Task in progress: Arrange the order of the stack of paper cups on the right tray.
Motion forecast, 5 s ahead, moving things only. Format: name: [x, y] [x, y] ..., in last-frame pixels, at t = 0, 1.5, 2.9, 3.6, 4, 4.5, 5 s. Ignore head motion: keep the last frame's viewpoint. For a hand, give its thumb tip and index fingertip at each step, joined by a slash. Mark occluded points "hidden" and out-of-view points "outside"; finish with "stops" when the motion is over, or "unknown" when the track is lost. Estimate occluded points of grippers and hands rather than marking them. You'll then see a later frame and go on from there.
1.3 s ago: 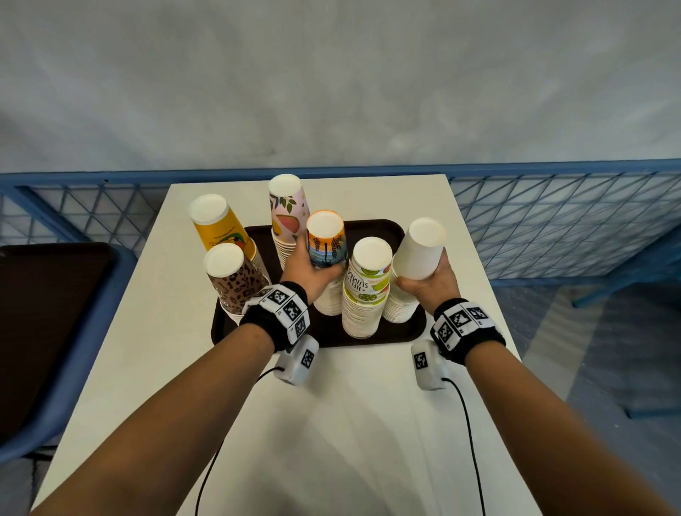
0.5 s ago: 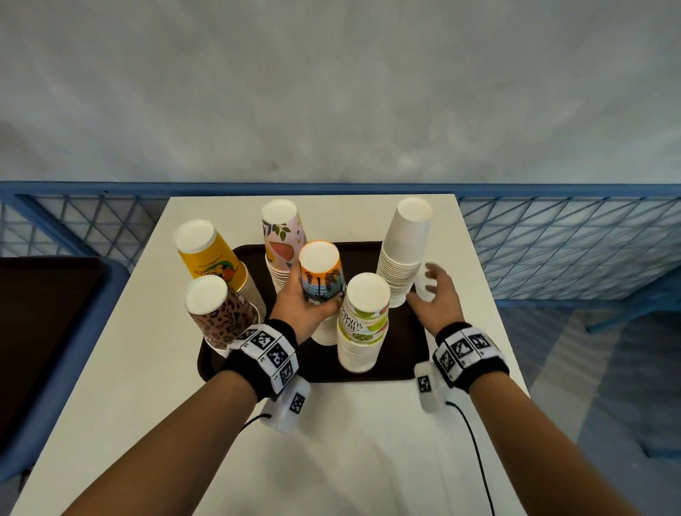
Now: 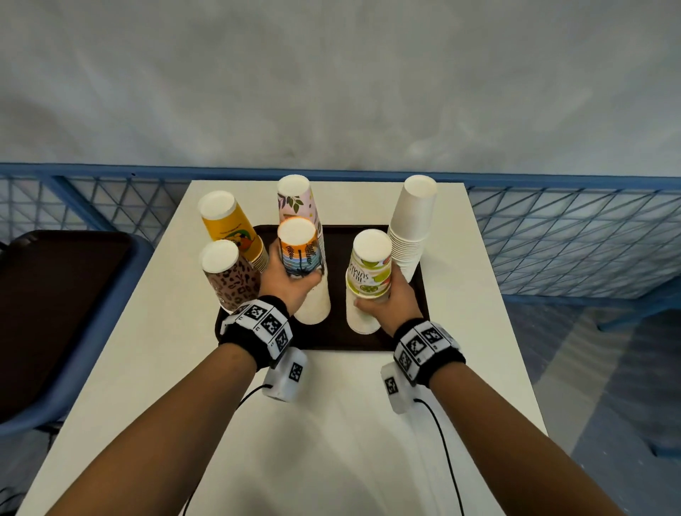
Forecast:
plain white cup stack: [410, 226] [410, 226] [403, 197] stops
green lime-print cup stack: [368, 280] [370, 252] [362, 225] [362, 197] stops
left hand: [320, 273]/[287, 237] [394, 270]/[360, 234] [386, 239]/[349, 212] [382, 208]/[348, 186] [382, 207]/[348, 186] [383, 229]/[354, 218] [351, 283]/[348, 271]
right hand: [355, 303]/[374, 260] [415, 248]/[440, 217] [392, 223]/[413, 189] [394, 226]/[412, 193] [393, 227]/[413, 193] [402, 238]/[422, 216] [367, 279]/[368, 265]

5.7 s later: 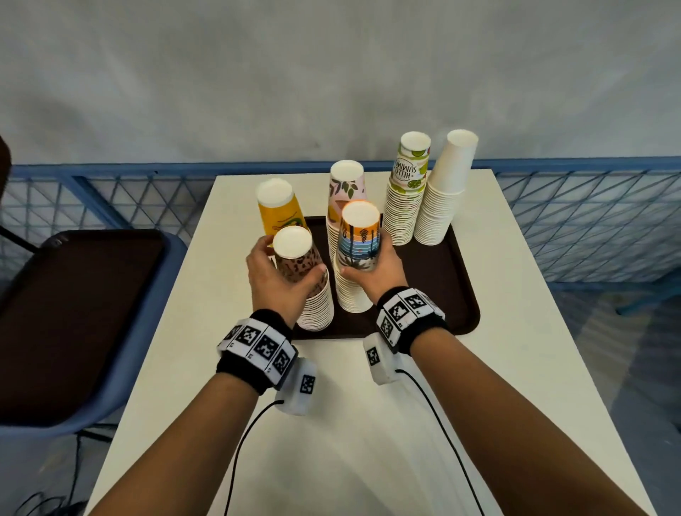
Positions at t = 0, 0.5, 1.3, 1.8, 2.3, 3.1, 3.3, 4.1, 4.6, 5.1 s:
palm-tree sunset cup stack: [356, 254] [398, 255] [450, 249] [453, 246] [453, 246] [453, 246] [453, 246] [456, 227] stops
leopard-print cup stack: [303, 277] [353, 274] [401, 259] [402, 257] [388, 226] [382, 216] [386, 209] [385, 211] [377, 212] [377, 212]
pink fruit-print cup stack: [344, 195] [344, 195] [344, 195] [349, 210] [337, 210] [337, 207] [332, 203] stops
yellow cup stack: [282, 214] [282, 214] [282, 214] [282, 214] [282, 214] [282, 214] [282, 214] [282, 214] [282, 214] [288, 231]
left hand: [321, 266]/[271, 237] [375, 273]/[342, 243] [387, 284]/[357, 247] [369, 213]/[319, 174] [354, 206]/[317, 183] [368, 240]/[330, 221] [400, 218]/[370, 184] [393, 195]/[376, 151] [369, 238]/[353, 222] [313, 242]/[276, 219]
right hand: [340, 272]/[371, 230] [380, 271]/[411, 233] [430, 287]/[465, 274] [385, 288]/[414, 277] [371, 248]/[407, 242] [421, 297]/[435, 312] [430, 290]/[464, 276] [433, 256]/[464, 236] [411, 281]/[419, 278] [374, 243]/[401, 224]

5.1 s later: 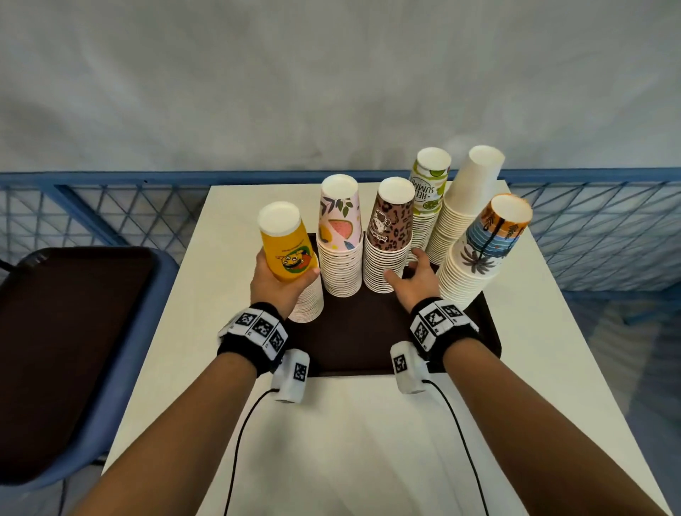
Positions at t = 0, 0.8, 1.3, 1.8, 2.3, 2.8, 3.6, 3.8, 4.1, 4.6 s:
palm-tree sunset cup stack: [482, 252] [482, 252] [482, 252] [482, 252] [482, 252] [482, 252] [450, 251] [425, 237] [413, 244] [421, 262]
leopard-print cup stack: [388, 235] [386, 227] [378, 217] [377, 211] stops
pink fruit-print cup stack: [340, 235] [340, 235] [329, 208] stops
yellow cup stack: [291, 260] [340, 285] [340, 285] [340, 285] [340, 285] [340, 285] [396, 310] [405, 309] [433, 306] [474, 292]
left hand: [318, 271]/[276, 244] [329, 261]/[309, 226] [348, 244]/[328, 213] [342, 236]/[324, 205] [340, 235]/[326, 205] [323, 327]/[323, 275] [415, 345]/[395, 290] [426, 344]/[400, 286] [445, 337]/[419, 286] [426, 284]/[375, 255]
right hand: [385, 270]/[414, 247] [379, 265]/[402, 251] [372, 258]/[390, 253] [369, 251]/[386, 249] [371, 252]/[387, 251] [394, 287]/[402, 287] [434, 269]/[466, 246] [424, 276]/[435, 255] [441, 326]/[431, 293] [454, 319]/[478, 275]

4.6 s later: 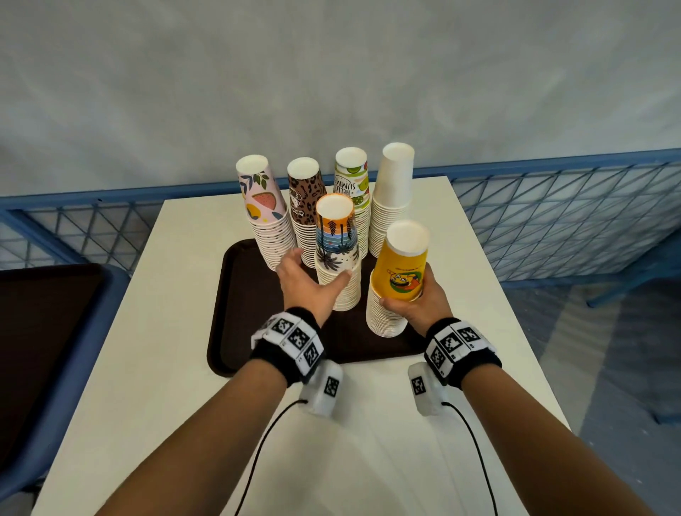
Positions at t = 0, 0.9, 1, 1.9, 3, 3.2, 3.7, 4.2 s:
palm-tree sunset cup stack: [337, 251] [229, 257] [218, 244] [200, 211] [129, 192] stops
yellow cup stack: [397, 278] [333, 269] [316, 266] [292, 258] [258, 257] [222, 259] [222, 247] [224, 244]
left hand: [348, 273]/[302, 249] [259, 267]/[226, 244] [247, 253]/[215, 230] [242, 227]/[216, 198] [229, 257]/[218, 239] [228, 272]/[211, 248] [224, 257]/[207, 235] [224, 263]/[210, 243]
right hand: [378, 303]/[402, 261] [318, 296]/[341, 253] [298, 292]/[321, 249] [276, 285]/[297, 245] [233, 283]/[264, 244] [198, 295]/[234, 247] [210, 283]/[238, 238] [218, 278]/[242, 240]

